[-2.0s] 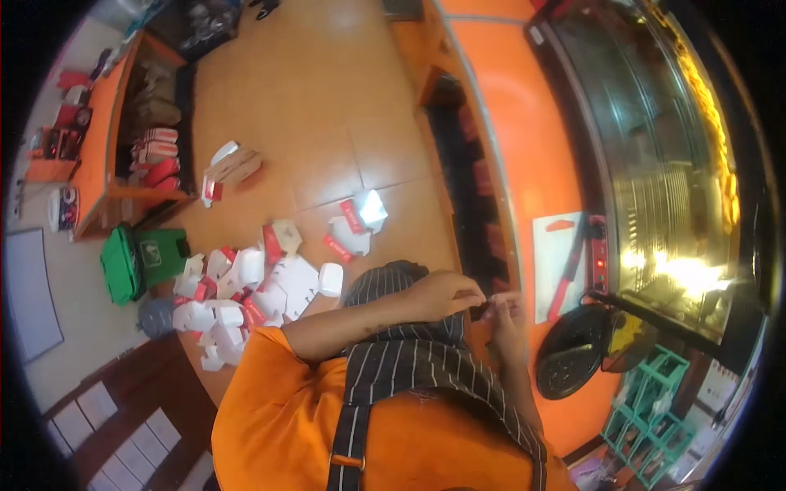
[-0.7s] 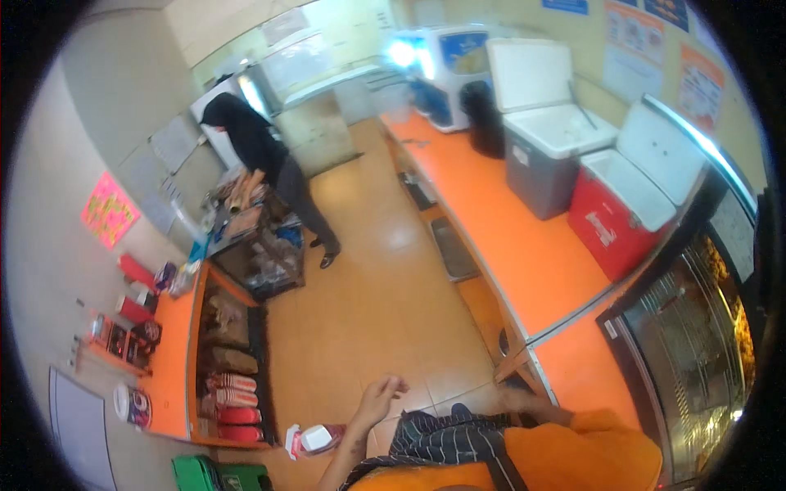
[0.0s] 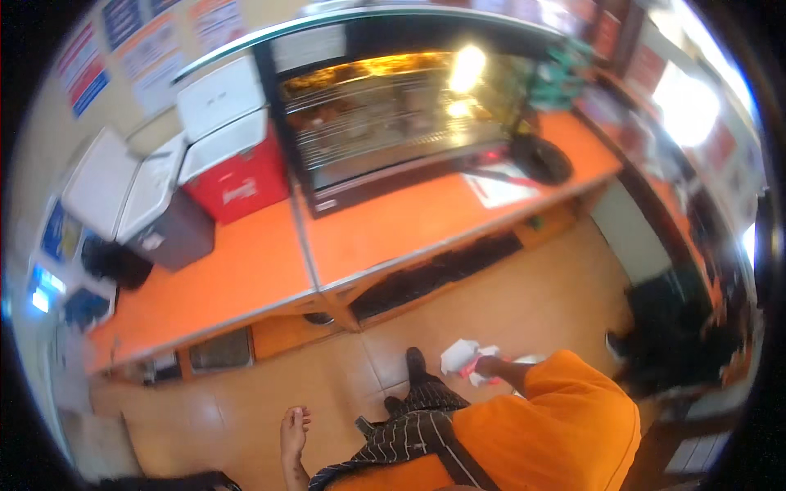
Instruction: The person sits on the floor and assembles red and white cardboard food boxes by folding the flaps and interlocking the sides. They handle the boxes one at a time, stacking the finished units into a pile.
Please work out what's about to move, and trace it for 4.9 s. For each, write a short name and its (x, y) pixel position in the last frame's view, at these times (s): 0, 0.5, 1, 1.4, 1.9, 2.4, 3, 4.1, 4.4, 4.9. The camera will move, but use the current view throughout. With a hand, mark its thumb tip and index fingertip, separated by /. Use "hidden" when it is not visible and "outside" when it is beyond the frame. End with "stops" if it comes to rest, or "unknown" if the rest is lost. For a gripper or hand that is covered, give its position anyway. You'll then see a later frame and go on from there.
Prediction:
left hand: (301, 408)/(308, 410) (376, 343)/(373, 346) (410, 242)/(404, 251) (415, 237)/(411, 250) stops
right hand: (475, 375)/(475, 375) (454, 364)/(455, 365) (521, 200)/(524, 208) stops

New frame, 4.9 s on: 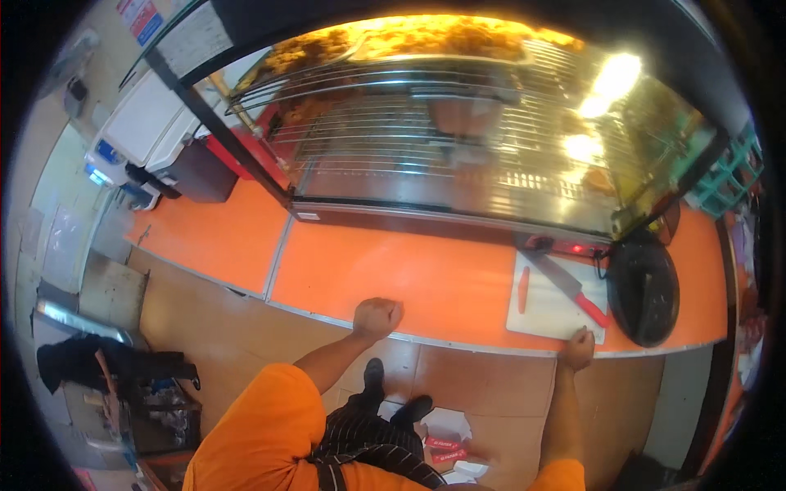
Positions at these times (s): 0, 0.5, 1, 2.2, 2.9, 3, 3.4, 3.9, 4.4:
stack of nested red and white food boxes: hidden hidden hidden outside (337, 485) (330, 480) (323, 475) (339, 480) (347, 481)
left hand: (400, 305)/(390, 314) (397, 302)/(388, 309) (401, 287)/(398, 288) (277, 451)/(276, 449) (327, 465)/(337, 458) (323, 458)/(334, 454) (313, 469)/(319, 462) (314, 476)/(322, 466) (300, 436)/(305, 430)
right hand: (583, 328)/(579, 338) (548, 358)/(543, 365) (343, 486)/(341, 487) (279, 484)/(280, 485) outside outside outside outside outside

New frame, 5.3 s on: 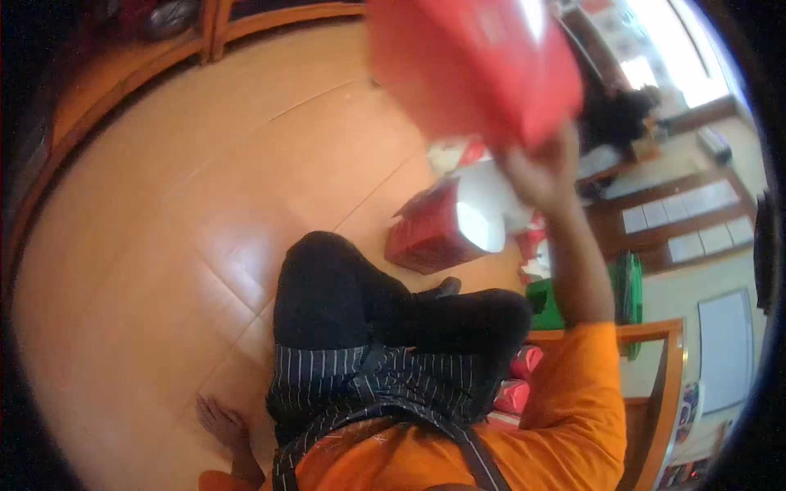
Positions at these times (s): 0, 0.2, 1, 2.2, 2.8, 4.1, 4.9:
stack of nested red and white food boxes: (445, 223) (445, 223) (438, 240) (447, 255) (444, 252) (417, 239) (427, 247)
red and white cardboard food box: (473, 68) (554, 218) (515, 222) (523, 237) (521, 238) (505, 242) (526, 239)
red and white cardboard food box: (529, 220) (529, 220) (529, 220) (529, 220) (529, 220) (529, 220) (554, 221)
left hand: (235, 416)/(220, 404) (232, 415)/(218, 404) (451, 247)/(459, 237) (453, 271)/(457, 266) (448, 253)/(461, 239) (448, 220)/(439, 204) (451, 265)/(440, 231)
right hand: (493, 151)/(494, 123) (534, 267)/(534, 250) (492, 264)/(492, 254) (476, 246)/(474, 249) (473, 244)/(474, 249) (506, 249)/(491, 254) (554, 229)/(552, 231)

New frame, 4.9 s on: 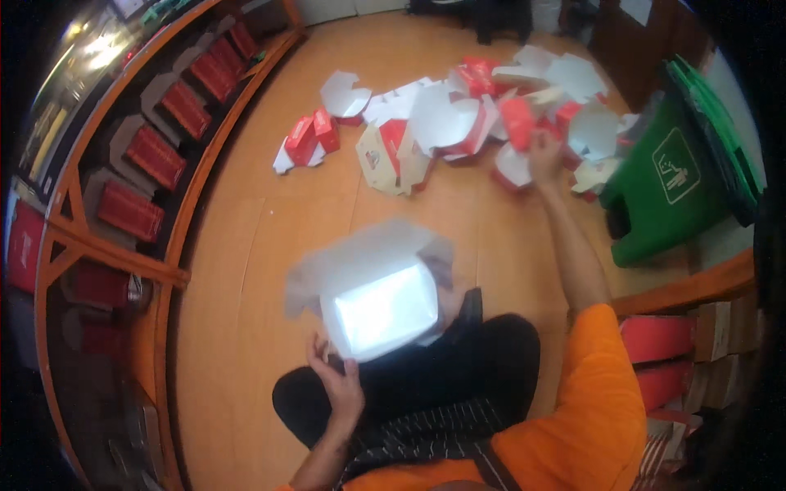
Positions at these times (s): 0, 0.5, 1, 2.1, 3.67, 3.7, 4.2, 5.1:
stack of nested red and white food boxes: (381, 307) (310, 423) (263, 448) (280, 427) (409, 319) (408, 321) (199, 489) (199, 489)
red and white cardboard food box: (521, 122) (360, 289) (382, 285) (395, 287) (386, 300) (385, 301) (376, 314) hidden
red and white cardboard food box: (513, 168) (513, 168) (513, 168) (513, 168) (536, 209) (534, 212) (549, 235) (336, 410)
left hand: (355, 357)/(318, 337) (367, 360)/(364, 353) (369, 355)/(363, 348) (347, 331)/(350, 319) (349, 364)/(343, 360) (350, 363)/(344, 359) (360, 383)/(339, 373) (382, 438)/(307, 415)
right hand: (530, 133)/(531, 135) (340, 344)/(342, 323) (359, 328)/(366, 313) (343, 310)/(363, 313) (550, 225)/(559, 216) (541, 230)/(551, 220) (507, 270)/(511, 259) (369, 437)/(336, 422)

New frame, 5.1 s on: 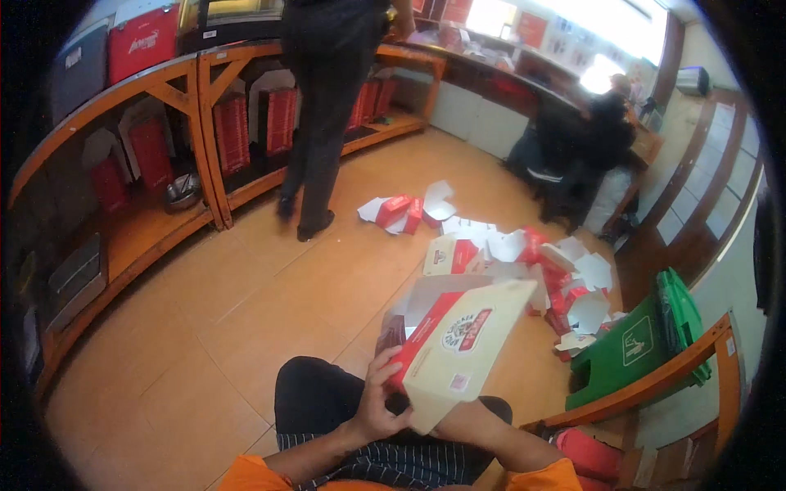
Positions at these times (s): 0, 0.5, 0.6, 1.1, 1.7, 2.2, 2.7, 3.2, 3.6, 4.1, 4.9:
stack of nested red and white food boxes: (411, 313) (411, 313) (411, 313) (411, 313) (411, 313) (411, 313) (428, 353) (427, 354) (434, 343) stops
red and white cardboard food box: (457, 350) (419, 384) (422, 392) (408, 396) (524, 363) (493, 337) (451, 313) (445, 327) (450, 329) (455, 327) (442, 333)
left hand: (428, 412)/(401, 363) (375, 390)/(370, 361) (379, 394)/(373, 368) (368, 389)/(364, 377) (355, 415)/(334, 385) (392, 370)/(402, 360) (407, 364)/(411, 354) (413, 368)/(407, 362) (411, 370)/(408, 364) (391, 355)/(400, 349) (387, 345)/(393, 343)
right hand: (415, 409)/(403, 384) (464, 409)/(473, 384) (477, 390)/(486, 362) (449, 408)/(445, 394) (514, 362)/(505, 358) (500, 329)/(504, 314) (478, 326)/(487, 309) (478, 331)/(488, 315) (424, 375)/(429, 367) (404, 343)/(409, 343) (483, 322)/(480, 325)

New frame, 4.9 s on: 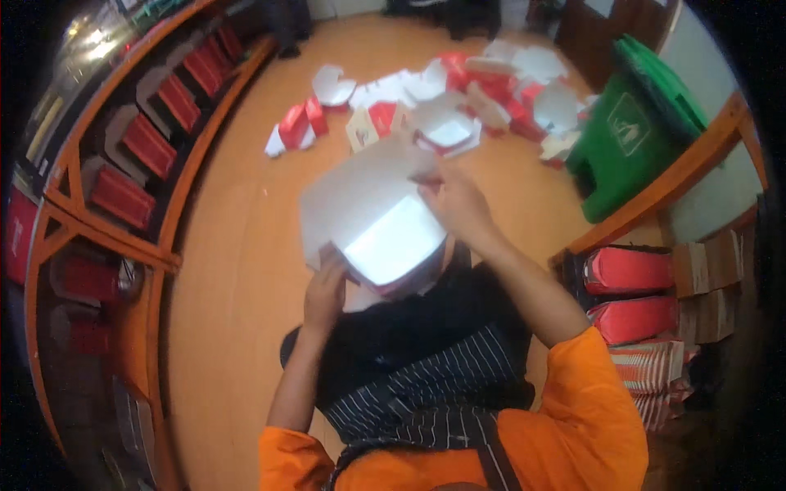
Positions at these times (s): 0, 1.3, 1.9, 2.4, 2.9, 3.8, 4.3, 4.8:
stack of nested red and white food boxes: (387, 245) (381, 223) (345, 275) (353, 281) (354, 270) (360, 260) (383, 250) (398, 231)
red and white cardboard food box: (446, 125) (471, 106) (361, 214) (363, 229) (360, 225) (367, 229) (387, 225) (407, 206)
left hand: (343, 275)/(345, 269) (379, 296)/(376, 281) (387, 280)/(379, 273) (380, 287)/(372, 280) (378, 287)/(371, 279) (347, 273)/(346, 258) (353, 274)/(359, 248) (403, 296)/(408, 277)
right hand: (420, 189)/(423, 192) (483, 134)/(483, 136) (386, 254)/(394, 242) (396, 266)/(407, 254) (349, 249)/(366, 244) (367, 182)/(389, 172) (418, 176)/(430, 183) (419, 164)/(428, 168)

